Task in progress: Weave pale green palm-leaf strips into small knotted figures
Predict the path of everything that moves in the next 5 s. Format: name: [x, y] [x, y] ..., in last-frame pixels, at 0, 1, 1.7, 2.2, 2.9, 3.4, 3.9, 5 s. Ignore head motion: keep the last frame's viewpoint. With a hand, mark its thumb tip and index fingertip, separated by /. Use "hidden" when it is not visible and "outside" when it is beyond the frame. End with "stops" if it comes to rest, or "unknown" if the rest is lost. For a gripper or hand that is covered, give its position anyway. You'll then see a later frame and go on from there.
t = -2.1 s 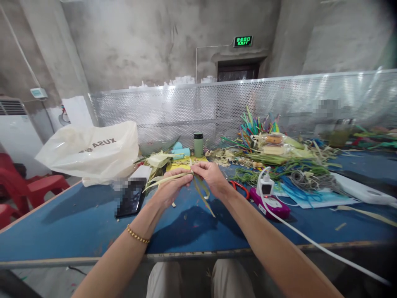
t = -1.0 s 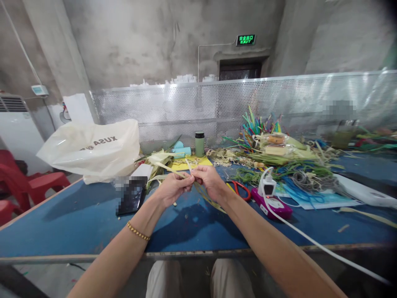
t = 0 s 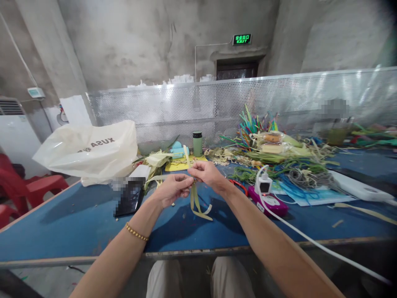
knotted pale green palm-leaf strips: [193, 180] [191, 177] [189, 174] [189, 172] [188, 170] [188, 171] [187, 172] [184, 170]
left hand: [194, 179]/[192, 185] [192, 176]/[190, 180] [192, 175]/[192, 174] [190, 175]/[191, 176] [188, 173]/[189, 170] [188, 172]/[189, 173] stops
right hand: [188, 170]/[194, 175] [196, 160]/[197, 169] [191, 172]/[193, 178] [189, 173]/[197, 178] [189, 174]/[192, 178] [189, 175]/[195, 179] [189, 171]/[193, 178] [185, 173]/[193, 179]

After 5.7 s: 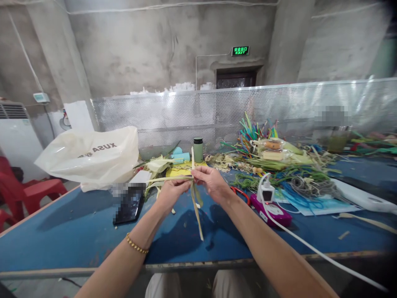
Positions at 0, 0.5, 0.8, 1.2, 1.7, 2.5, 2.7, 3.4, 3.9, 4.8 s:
knotted pale green palm-leaf strips: [192, 180] [190, 183] [192, 187] [193, 184] [196, 192] [199, 189] [188, 178] [185, 177] [184, 177] [182, 176]
left hand: [193, 183]/[195, 182] [194, 182]/[191, 186] [196, 187]/[191, 191] [193, 185]/[194, 185] [199, 192]/[194, 194] [201, 191]/[198, 193] [190, 180]/[187, 179] [188, 178]/[187, 178] [187, 178]/[185, 178] [185, 176]/[184, 180]
right hand: [193, 171]/[193, 177] [189, 176]/[194, 181] [189, 179]/[194, 184] [190, 175]/[195, 181] [189, 183]/[189, 185] [189, 176]/[193, 180] [195, 169]/[199, 180] [187, 179]/[193, 186] [186, 182]/[190, 188] [183, 185]/[184, 187]

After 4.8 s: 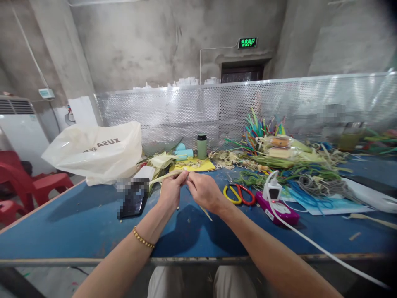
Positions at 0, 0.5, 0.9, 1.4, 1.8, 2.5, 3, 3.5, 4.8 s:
knotted pale green palm-leaf strips: [186, 172] [196, 176] [200, 178] [197, 184] [196, 178] [190, 177] [190, 177] [198, 178] [196, 186]
left hand: [189, 172]/[188, 176] [197, 177]/[198, 182] [200, 182]/[202, 182] [203, 186]/[199, 189] [197, 179]/[196, 184] [194, 178]/[192, 182] [193, 176]/[191, 180] [199, 184]/[202, 180] [196, 188]/[193, 191]
right hand: [187, 181]/[187, 184] [196, 165]/[199, 181] [198, 166]/[203, 175] [192, 172]/[200, 180] [194, 169]/[196, 184] [195, 181]/[196, 186] [194, 178]/[198, 185] [198, 168]/[202, 174] [191, 181]/[189, 182]

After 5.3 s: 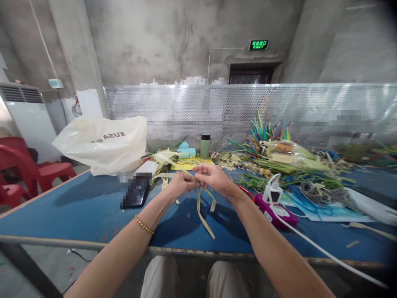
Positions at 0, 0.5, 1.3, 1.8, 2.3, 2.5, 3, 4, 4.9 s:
knotted pale green palm-leaf strips: [198, 184] [198, 185] [198, 184] [198, 185] [197, 183] [197, 184] [194, 182] [188, 173] [189, 172]
left hand: [202, 185]/[199, 188] [204, 189]/[198, 191] [202, 193]/[199, 194] [201, 194]/[197, 196] [197, 188]/[196, 189] [200, 187]/[200, 190] [199, 187]/[198, 190] [192, 172]/[189, 173] [190, 171]/[189, 172]
right hand: [196, 176]/[193, 172] [194, 182]/[196, 181] [196, 178]/[199, 177] [194, 176]/[199, 178] [196, 173]/[198, 173] [196, 173]/[197, 173] [192, 177]/[193, 178] [194, 175]/[189, 175] [195, 175]/[192, 177]

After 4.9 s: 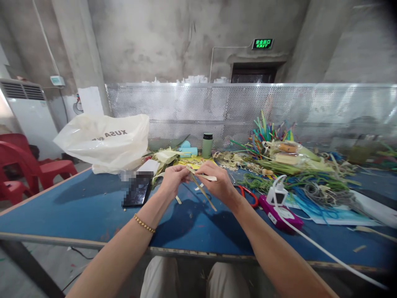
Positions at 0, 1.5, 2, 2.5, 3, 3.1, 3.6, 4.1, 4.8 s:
knotted pale green palm-leaf strips: [192, 172] [203, 175] [200, 177] [198, 178] [197, 180] [197, 180] [197, 179] [197, 180] [196, 187]
left hand: [193, 171]/[192, 172] [203, 179]/[202, 178] [203, 180]/[201, 177] [202, 180]/[204, 182] [202, 182]/[202, 181] [202, 182]/[202, 181] [202, 182]/[199, 183] [202, 184]/[200, 182] [201, 190]/[201, 185]
right hand: [198, 175]/[195, 177] [200, 168]/[208, 172] [197, 169]/[206, 174] [194, 171]/[204, 174] [194, 173]/[201, 175] [195, 173]/[201, 177] [197, 172]/[201, 174] [194, 172]/[202, 175] [208, 160]/[213, 163]

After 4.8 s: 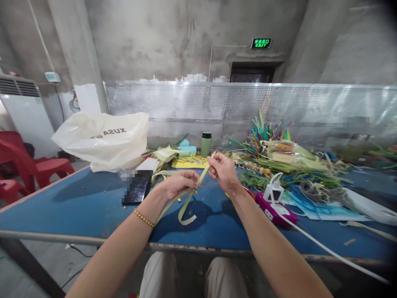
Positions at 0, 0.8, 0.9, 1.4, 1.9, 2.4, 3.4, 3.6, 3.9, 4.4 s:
knotted pale green palm-leaf strips: [196, 185] [197, 178] [195, 176] [200, 180] [199, 177] [200, 178] [196, 176] stops
left hand: [200, 188]/[201, 183] [203, 180]/[199, 179] [201, 177]/[197, 179] [204, 182]/[197, 184] [202, 180]/[199, 182] [202, 181]/[199, 184] [198, 179]/[196, 178] [196, 177]/[195, 175] [194, 176]/[195, 174] [200, 177]/[196, 177]
right hand: [207, 158]/[213, 161] [201, 161]/[203, 168] [196, 168]/[200, 173] [199, 164]/[204, 170] [198, 169]/[204, 173] [198, 172]/[202, 173] [197, 173]/[195, 172] [196, 175]/[193, 174] [196, 174]/[193, 175] [199, 175]/[197, 177]

